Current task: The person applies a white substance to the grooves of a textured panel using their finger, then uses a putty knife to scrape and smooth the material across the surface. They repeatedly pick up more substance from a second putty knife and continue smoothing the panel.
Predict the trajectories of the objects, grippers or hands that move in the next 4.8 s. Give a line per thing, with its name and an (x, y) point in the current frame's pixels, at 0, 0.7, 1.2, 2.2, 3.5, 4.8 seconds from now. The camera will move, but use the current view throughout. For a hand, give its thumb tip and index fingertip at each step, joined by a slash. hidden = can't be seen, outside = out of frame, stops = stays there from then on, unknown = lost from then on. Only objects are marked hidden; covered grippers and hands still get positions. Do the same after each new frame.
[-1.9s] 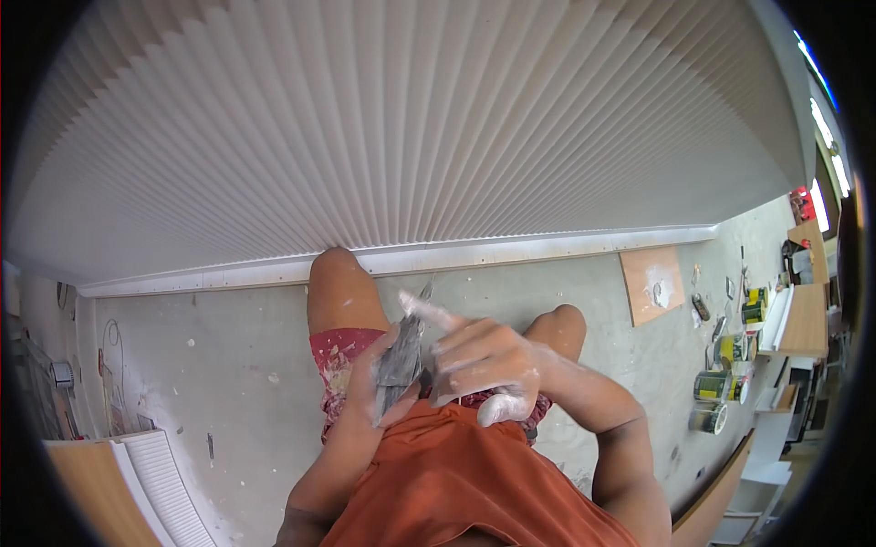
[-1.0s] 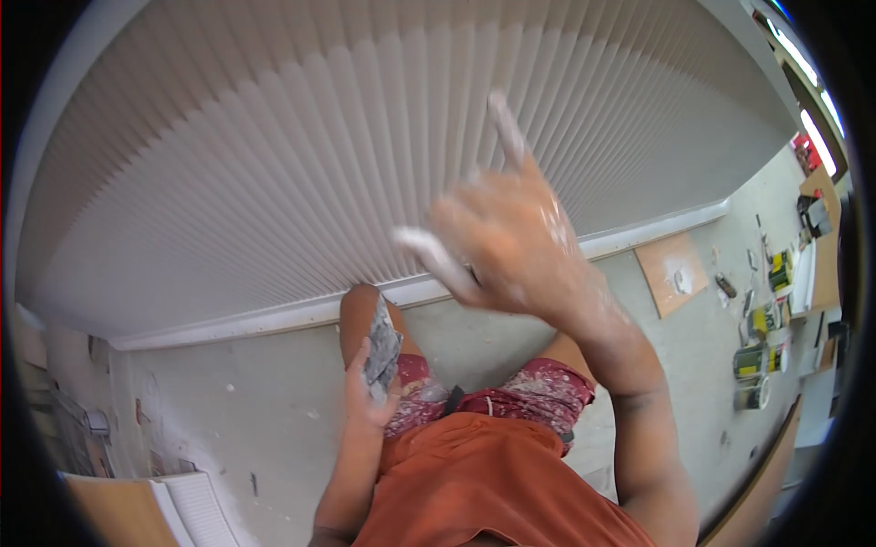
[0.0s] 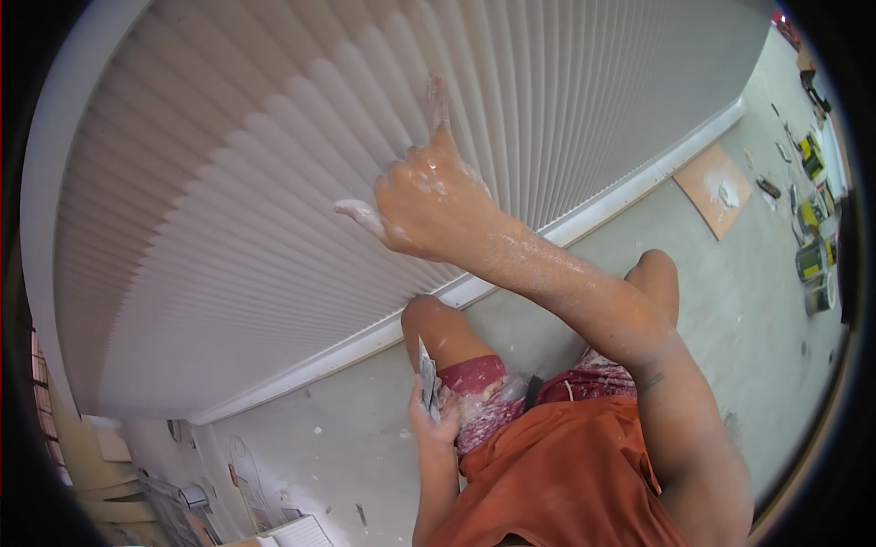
putty-smeared metal scraper blades: (428, 380) (423, 377) (471, 374) (504, 357) (511, 367) (472, 365)
left hand: (416, 380)/(430, 374) (412, 376)/(425, 370) (458, 356)/(473, 357) (466, 342)/(481, 329) (485, 349)/(505, 344) (442, 359)/(453, 348)
right hand: (351, 211)/(421, 211) (442, 284)/(475, 286) (512, 441)/(525, 407) (577, 355)/(601, 348) (584, 336)/(598, 362) (335, 162)/(347, 107)

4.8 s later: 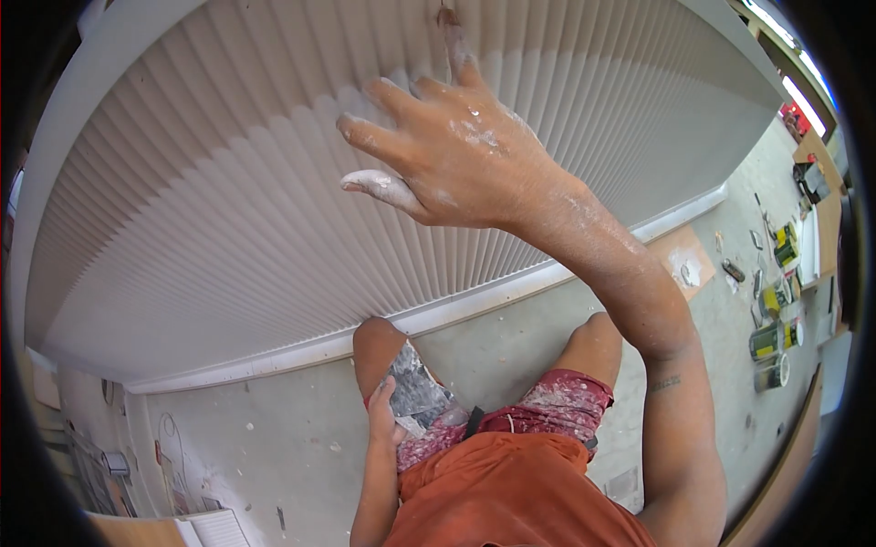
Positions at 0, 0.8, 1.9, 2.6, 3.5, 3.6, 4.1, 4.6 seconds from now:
right hand: (355, 182)/(375, 136) (357, 184)/(398, 142) (382, 172)/(422, 135) (377, 163)/(407, 122) (394, 206)/(434, 173) (391, 190)/(436, 157) (364, 152)/(463, 146) (374, 134)/(468, 142)

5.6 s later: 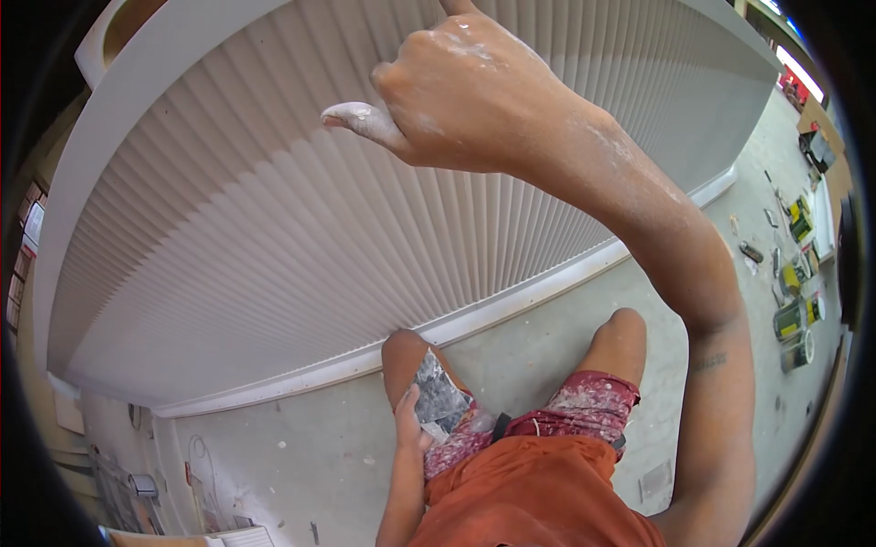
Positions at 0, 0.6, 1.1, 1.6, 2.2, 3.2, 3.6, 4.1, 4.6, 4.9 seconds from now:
putty-smeared metal scraper blades: (439, 395) (437, 394) (437, 394) (437, 395) (437, 394) (437, 394) (435, 396) (435, 394) (432, 397) (367, 385)
left hand: (415, 387)/(427, 381) (414, 387)/(426, 380) (413, 387)/(425, 380) (414, 386)/(427, 380) (413, 386)/(425, 380) (415, 385)/(426, 379) (412, 386)/(425, 379) (414, 385)/(426, 378) (416, 384)/(433, 376) (350, 380)/(367, 371)
right hand: (352, 123)/(460, 131) (355, 133)/(449, 138) (361, 125)/(437, 123) (352, 99)/(452, 110) (369, 144)/(463, 140) (342, 104)/(443, 118) (371, 147)/(454, 146) (405, 207)/(460, 201) (479, 447)/(487, 431) (458, 383)/(490, 365)

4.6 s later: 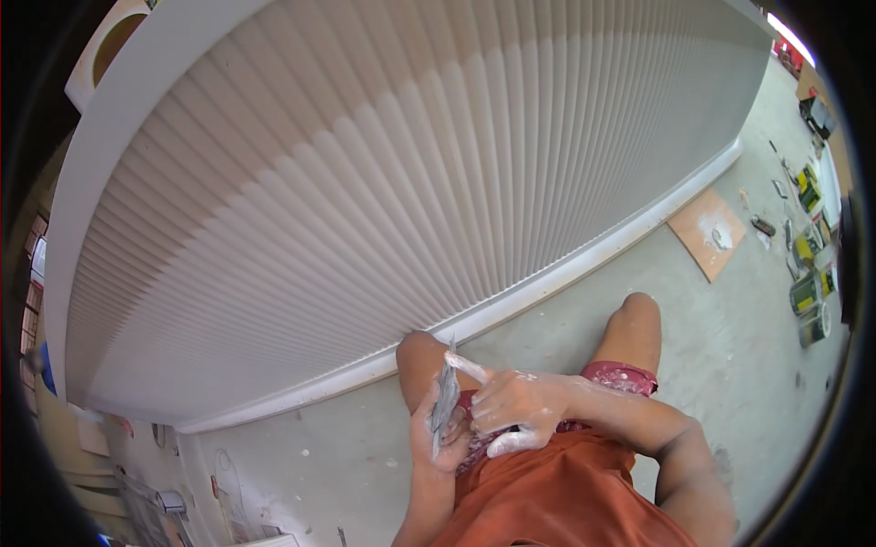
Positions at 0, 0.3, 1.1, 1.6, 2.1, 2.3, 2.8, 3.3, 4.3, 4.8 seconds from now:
putty-smeared metal scraper blades: (445, 399) (379, 391) (441, 394) (441, 393) (445, 401) (425, 401) (447, 402) (453, 401) (468, 381) (409, 388)
left hand: (428, 387)/(444, 379) (362, 387)/(378, 377) (424, 383)/(437, 382) (422, 382)/(436, 381) (429, 386)/(445, 387) (419, 389)/(435, 388) (426, 397)/(443, 394) (433, 398)/(447, 390) (440, 381)/(467, 375) (387, 394)/(400, 387)
right hand: (491, 449)/(499, 433) (462, 388)/(495, 367) (320, 166)/(414, 170) (363, 232)/(434, 237) (483, 455)/(499, 434) (508, 463)/(522, 434) (393, 106)/(440, 86) (420, 83)/(436, 49) (516, 437)/(504, 416) (499, 430)/(499, 419)

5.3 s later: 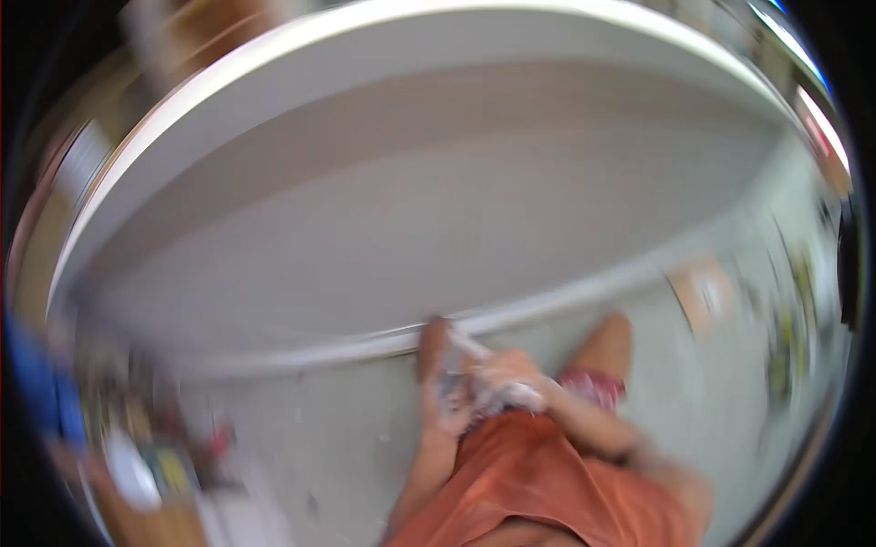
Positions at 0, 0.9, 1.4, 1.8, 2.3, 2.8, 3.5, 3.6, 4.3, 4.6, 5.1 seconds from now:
putty-smeared metal scraper blades: (453, 379) (513, 342) (528, 344) (498, 351) (451, 360) (397, 345) hidden hidden hidden hidden outside
left hand: (437, 358)/(453, 363) (516, 322)/(527, 321) (512, 338)/(525, 335) unknown
right hand: (514, 387)/(495, 400) (670, 317)/(676, 310) (762, 290)/(761, 293) unknown

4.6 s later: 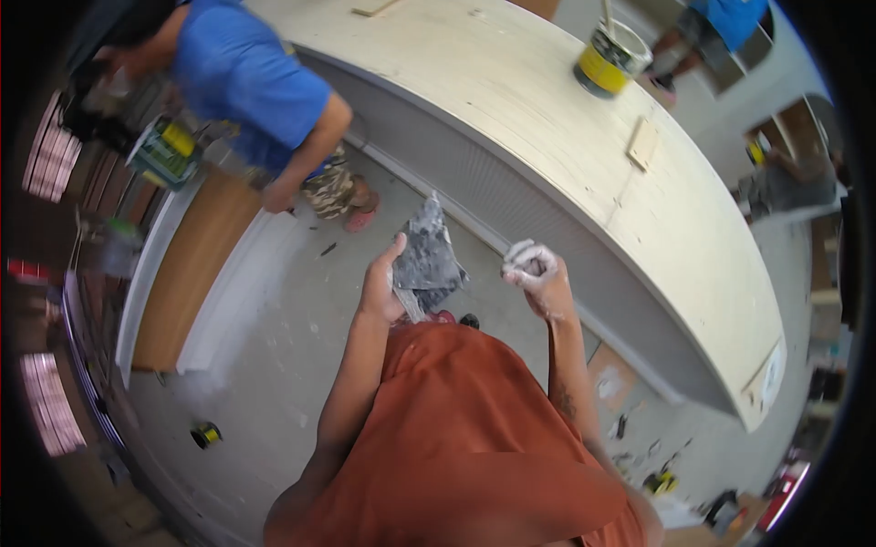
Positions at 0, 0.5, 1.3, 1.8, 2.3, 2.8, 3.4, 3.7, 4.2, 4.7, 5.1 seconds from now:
putty-smeared metal scraper blades: (427, 260) (424, 268) (472, 267) (449, 268) (437, 261) (447, 259) (459, 248) (459, 251) (445, 250) (446, 251) (454, 249)
left hand: (402, 237)/(424, 236) (419, 250)/(432, 255) (483, 254)/(484, 260) (456, 257)/(461, 258) (442, 251)/(447, 254) (451, 249)/(456, 249) (459, 241)/(465, 248) (457, 244)/(460, 247) (444, 245)/(447, 250) (444, 246)/(450, 244) (452, 245)/(457, 250)
right hand: (504, 276)/(511, 264) (514, 296)/(504, 312) (559, 260)/(564, 264) (567, 248)/(577, 255) (562, 248)/(573, 253) (525, 270)/(536, 273) (496, 278)/(501, 284) (546, 231)/(547, 236) (546, 230)/(545, 235) (544, 235)/(540, 238) (513, 257)/(504, 259)

